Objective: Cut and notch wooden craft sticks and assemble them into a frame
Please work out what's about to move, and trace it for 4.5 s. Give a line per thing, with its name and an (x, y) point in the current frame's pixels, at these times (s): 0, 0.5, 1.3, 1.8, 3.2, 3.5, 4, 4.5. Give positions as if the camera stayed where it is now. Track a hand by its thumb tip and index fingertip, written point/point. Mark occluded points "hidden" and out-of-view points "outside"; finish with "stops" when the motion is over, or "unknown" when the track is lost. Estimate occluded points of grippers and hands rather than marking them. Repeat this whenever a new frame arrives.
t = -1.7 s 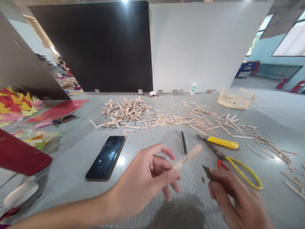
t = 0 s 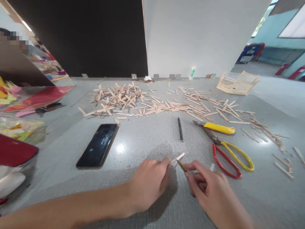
notched wooden craft stick: (176, 160) (176, 158) (176, 159) (176, 156) (182, 155) (180, 154) stops
left hand: (168, 165)/(166, 175) (167, 168)/(166, 175) (166, 166)/(166, 174) (168, 164)/(166, 174) (171, 165)/(173, 175) (173, 161)/(175, 174) (175, 161)/(176, 178) (174, 161)/(172, 180)
right hand: (186, 174)/(183, 174) (186, 173)/(182, 175) (183, 169)/(183, 174) (182, 164)/(183, 170) (191, 171)/(189, 176) (190, 168)/(188, 174) (189, 178)/(184, 177) (190, 177)/(185, 176)

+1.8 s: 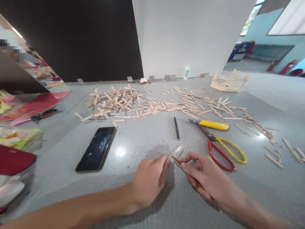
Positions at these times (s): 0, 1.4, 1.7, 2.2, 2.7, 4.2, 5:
slim metal craft knife: (178, 163) (184, 165) (184, 164) (183, 166) (183, 165) (183, 164) (184, 162)
left hand: (166, 162)/(165, 172) (168, 162)/(170, 171) (170, 158)/(172, 171) (171, 158)/(173, 174) (170, 158)/(169, 176) (165, 155)/(159, 171) (168, 162)/(172, 169)
right hand: (179, 161)/(180, 166) (186, 167)/(185, 172) (185, 163)/(184, 170) (185, 173)/(181, 173) (186, 172)/(182, 172) (189, 172)/(183, 166) (191, 169)/(185, 165)

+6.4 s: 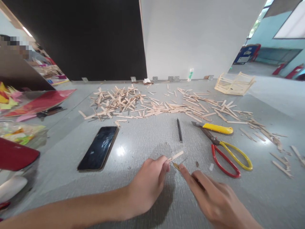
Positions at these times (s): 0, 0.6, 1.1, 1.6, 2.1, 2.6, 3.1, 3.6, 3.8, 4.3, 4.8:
notched wooden craft stick: (174, 157) (174, 160) (174, 160) (174, 158) (168, 164) (170, 155) (170, 149) (181, 162) (183, 163) (181, 163) (175, 154)
slim metal craft knife: (180, 169) (178, 169) (177, 168) (177, 165) (177, 170) (177, 166) (183, 160) (195, 160) (195, 160) (195, 159) (189, 161)
left hand: (169, 162)/(165, 175) (169, 164)/(163, 177) (170, 164)/(163, 177) (170, 163)/(163, 176) (177, 168)/(175, 155) (176, 163)/(171, 181) (172, 159)/(169, 176) (181, 175)/(171, 193) (181, 176)/(172, 192) (179, 176)/(173, 191) (175, 167)/(173, 181)
right hand: (205, 193)/(182, 169) (202, 192)/(179, 168) (199, 192)/(180, 167) (199, 187)/(181, 165) (199, 195)/(183, 170) (201, 192)/(179, 168) (200, 178)/(184, 162) (180, 167)/(183, 174) (179, 168)/(184, 174) (181, 166)/(188, 173) (194, 167)/(187, 164)

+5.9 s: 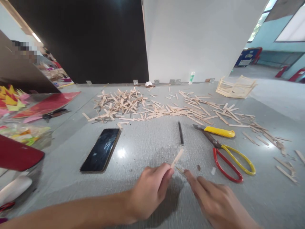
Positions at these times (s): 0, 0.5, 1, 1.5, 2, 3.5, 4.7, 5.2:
notched wooden craft stick: (177, 159) (177, 157) (177, 157) (177, 157) (181, 164) (190, 177) (178, 176) (182, 173)
slim metal craft knife: (183, 172) (184, 171) (184, 172) (183, 172) (182, 180) (197, 165) (206, 175) (210, 173)
left hand: (170, 172)/(168, 183) (170, 168)/(165, 180) (170, 169)/(165, 181) (170, 170)/(166, 183) (170, 170)/(169, 181) (180, 187)/(180, 198) (183, 182)/(180, 187) (178, 174)/(182, 175)
right hand: (209, 196)/(187, 175) (204, 193)/(188, 172) (203, 194)/(189, 173) (206, 194)/(187, 174) (209, 202)/(186, 179) (186, 181)/(192, 188) (191, 174)/(189, 181) (191, 169)/(190, 178)

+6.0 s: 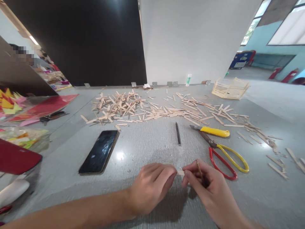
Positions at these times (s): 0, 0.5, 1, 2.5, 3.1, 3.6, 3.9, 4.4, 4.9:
notched wooden craft stick: (180, 172) (175, 164) (173, 159) (173, 156) (174, 156) (174, 158) (174, 154) (166, 147) (172, 149)
slim metal craft knife: (201, 172) (203, 167) (190, 175) (177, 164) (180, 168) (179, 170) (178, 167) (179, 167) (181, 162)
left hand: (171, 174)/(177, 179) (160, 160)/(165, 165) (180, 167)/(178, 174) (167, 163)/(165, 172) (167, 163)/(165, 172) (167, 164)/(164, 172) (168, 162)/(165, 170) (166, 157)/(164, 165) (170, 158)/(168, 166)
right hand: (184, 170)/(184, 178) (187, 165)/(188, 171) (178, 174)/(180, 178) (198, 182)/(178, 163) (182, 170)/(175, 170) (179, 170)/(174, 173) (178, 169)/(173, 166) (183, 173)/(175, 166) (187, 171)/(180, 161)

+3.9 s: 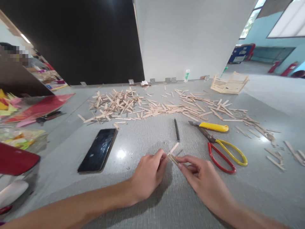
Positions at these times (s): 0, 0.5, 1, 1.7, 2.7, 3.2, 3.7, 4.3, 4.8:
notched wooden craft stick: (173, 150) (164, 143) (171, 145) (172, 147) (169, 145) (165, 144) (166, 143) (167, 143) (168, 144)
slim metal craft knife: (177, 163) (177, 163) (180, 158) (178, 160) (178, 158) (172, 156) (177, 158) stops
left hand: (167, 158)/(165, 166) (165, 153)/(163, 161) (168, 154)/(167, 162) (169, 157)/(166, 165) (172, 154)/(166, 160) (170, 152)/(164, 156) (171, 153)/(166, 157) (171, 152)/(167, 155) (171, 153)/(166, 157)
right hand: (177, 165)/(172, 162) (181, 168)/(174, 162) (186, 166)/(179, 156) (184, 168)/(176, 160) (181, 161)/(175, 157) (190, 175)/(172, 158) (181, 160)/(173, 156) (182, 159)/(174, 152) (185, 163)/(174, 155)

